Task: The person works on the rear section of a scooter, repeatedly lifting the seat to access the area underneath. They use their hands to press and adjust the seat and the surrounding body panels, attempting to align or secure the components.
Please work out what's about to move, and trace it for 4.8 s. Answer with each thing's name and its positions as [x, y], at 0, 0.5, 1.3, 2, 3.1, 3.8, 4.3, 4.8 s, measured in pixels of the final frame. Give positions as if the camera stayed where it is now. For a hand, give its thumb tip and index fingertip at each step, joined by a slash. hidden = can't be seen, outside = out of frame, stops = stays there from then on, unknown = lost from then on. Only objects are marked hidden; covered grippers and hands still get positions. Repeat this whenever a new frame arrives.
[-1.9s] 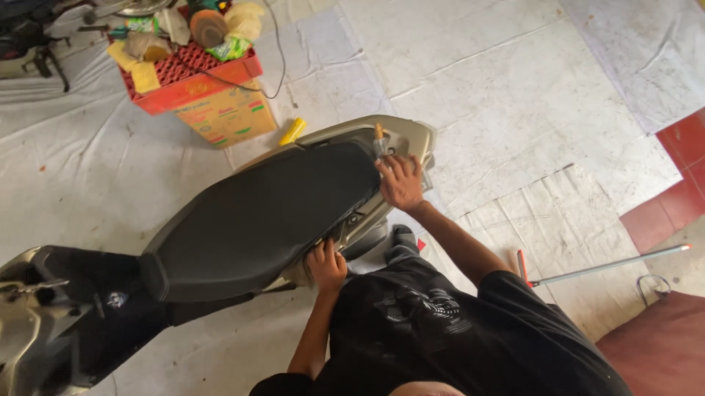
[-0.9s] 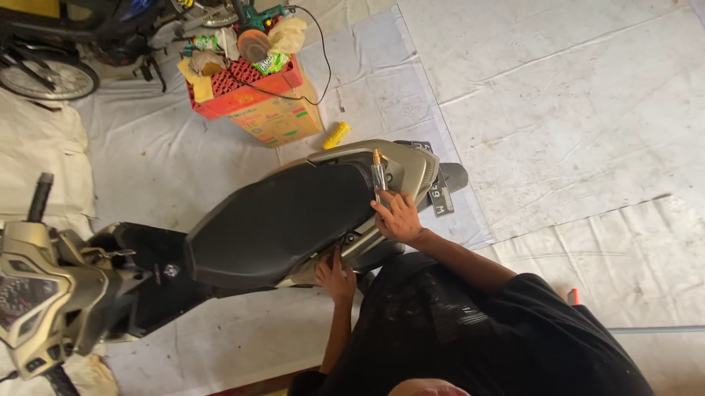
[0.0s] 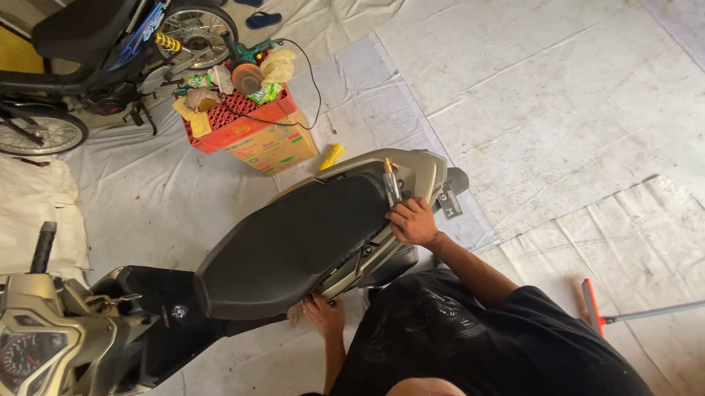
brown wiping cloth: [302, 310] [310, 299] [320, 290] [339, 296] [347, 285] [361, 281] [362, 267] [381, 252]
left hand: [341, 293]/[312, 284] [339, 289]/[329, 272] [348, 291]/[341, 268] [361, 286]/[355, 274] [363, 274]/[342, 274] [374, 291]/[365, 277] [379, 289]/[370, 263] [399, 273]/[389, 246]
right hand: [393, 222]/[387, 215] [388, 220]/[386, 212] [366, 257]/[356, 240] [392, 217]/[390, 200] [390, 217]/[384, 206] [392, 221]/[385, 208] [392, 213]/[387, 201] [396, 212]/[390, 194]

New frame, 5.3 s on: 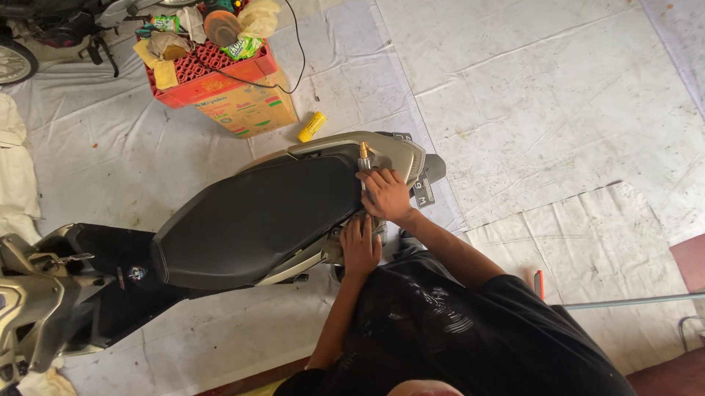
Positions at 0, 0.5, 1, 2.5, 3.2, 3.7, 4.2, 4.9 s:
brown wiping cloth: [344, 242] [320, 252] [305, 267] [279, 278] [259, 273] [265, 271] [274, 274] [303, 276]
left hand: [379, 236]/[367, 213] [331, 255]/[317, 240] [316, 258]/[289, 259] [277, 264]/[271, 276] [256, 269]/[258, 267] [266, 262]/[258, 271] [279, 261]/[271, 278] [309, 255]/[296, 286]
right hand: [364, 193]/[358, 173] [364, 196]/[355, 175] [368, 191]/[361, 171] [373, 187]/[366, 166] [370, 180]/[362, 159] [366, 181]/[359, 162] [366, 187]/[356, 167] [380, 195]/[364, 175]

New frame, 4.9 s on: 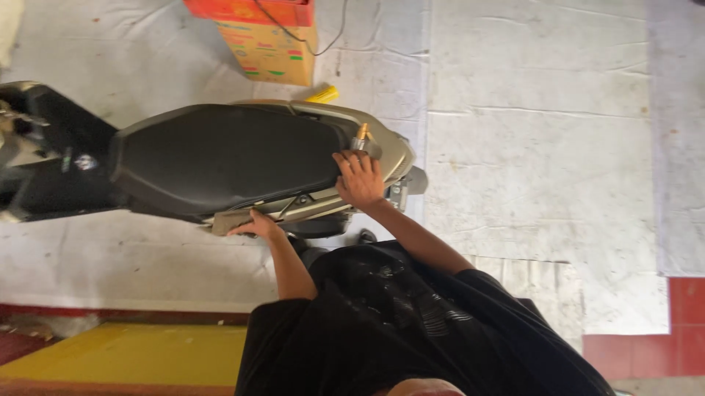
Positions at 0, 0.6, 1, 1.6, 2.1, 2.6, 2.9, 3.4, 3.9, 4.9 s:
brown wiping cloth: [232, 222] [220, 213] [221, 208] [222, 204] [231, 198] [233, 200] [230, 195] [239, 194] [216, 199] [221, 211]
left hand: [249, 205]/[222, 230] [229, 204]/[217, 223] [235, 195]/[223, 215] [229, 184]/[228, 207] [247, 181]/[233, 205] [250, 187]/[248, 207] [242, 182]/[234, 207] [256, 182]/[240, 205] [232, 172]/[190, 180] [231, 188]/[208, 196]
right hand: [342, 178]/[336, 152] [348, 169]/[348, 147] [347, 163]/[349, 140] [350, 160]/[350, 136] [342, 154]/[349, 131] [342, 143]/[362, 121] [346, 151]/[358, 124] [332, 161]/[336, 126] [362, 152]/[387, 123] [343, 175]/[368, 145]

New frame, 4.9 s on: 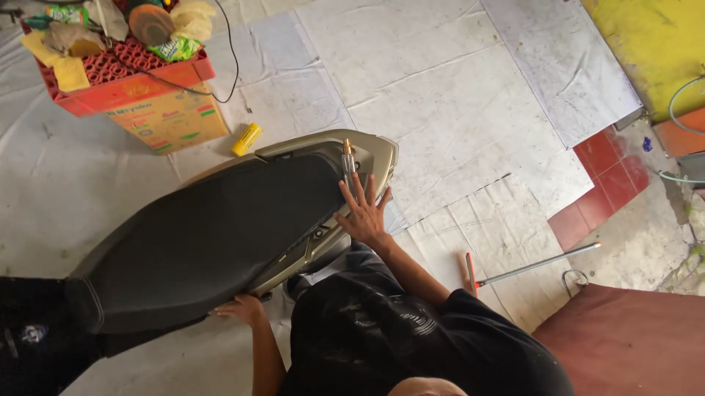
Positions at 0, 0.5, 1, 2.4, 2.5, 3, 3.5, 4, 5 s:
brown wiping cloth: [229, 311] [223, 317] [233, 312] [230, 297] [242, 286] [221, 299] [258, 269] [247, 277] [262, 262]
left hand: [227, 285]/[206, 306] [242, 283]/[218, 297] [269, 268]/[245, 272] [266, 288]/[238, 274] [273, 280]/[253, 264] [256, 295]/[238, 273] [282, 276]/[264, 253] [280, 273]/[253, 258] [295, 267]/[270, 244]
right hand: [335, 216]/[343, 179] [347, 181]/[341, 166] [330, 204]/[321, 192] [328, 203]/[328, 175] [327, 205]/[327, 174] [324, 227]/[324, 169] [324, 228]/[319, 166] [331, 225]/[326, 163] [332, 216]/[343, 148]

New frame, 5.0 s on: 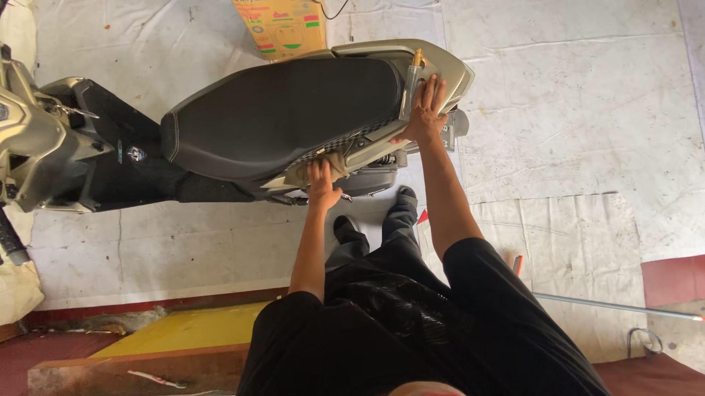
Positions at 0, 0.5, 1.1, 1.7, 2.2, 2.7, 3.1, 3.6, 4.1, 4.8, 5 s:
brown wiping cloth: [314, 169] [307, 169] [313, 164] [286, 171] [323, 162] [283, 170] [330, 160] [332, 160] [301, 178] [329, 164] [293, 178]
left hand: [341, 188]/[326, 157] [342, 189]/[319, 155] [352, 198]/[325, 151] [325, 198]/[295, 158] [357, 190]/[337, 148] [323, 192]/[288, 159] [362, 181]/[342, 146] [373, 179]/[352, 144] [331, 193]/[312, 164] [354, 180]/[342, 152] [323, 190]/[305, 159]
right hand: [390, 146]/[424, 79] [389, 143]/[423, 77] [391, 138]/[426, 73] [396, 137]/[431, 71] [396, 137]/[430, 70] [396, 136]/[433, 71] [403, 136]/[437, 71] [408, 139]/[443, 72] [407, 145]/[441, 76] [394, 147]/[433, 80] [394, 149]/[427, 85]

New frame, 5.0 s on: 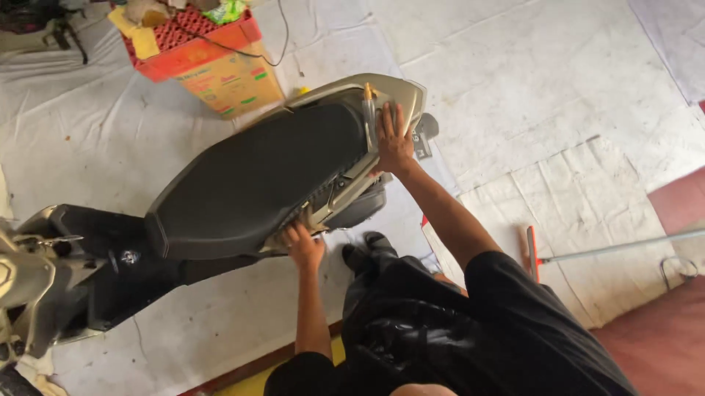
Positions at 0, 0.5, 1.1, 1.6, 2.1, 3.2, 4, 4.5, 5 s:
brown wiping cloth: [289, 233] [324, 209] [308, 233] [306, 242] [322, 226] [288, 245] [296, 234] [315, 213] [306, 222]
left hand: [320, 234]/[293, 212] [345, 224]/[332, 197] [339, 236]/[311, 218] [341, 229]/[299, 227] [351, 226]/[327, 209] [304, 268]/[302, 236] [310, 243]/[300, 217] [333, 220]/[319, 198] [333, 232]/[303, 208]
right hand: [373, 175]/[381, 108] [373, 177]/[383, 115] [390, 181]/[393, 115] [380, 189]/[380, 130] [381, 189]/[378, 138] [378, 180]/[377, 114] [372, 181]/[367, 118] [374, 181]/[367, 123] [367, 184]/[359, 127]

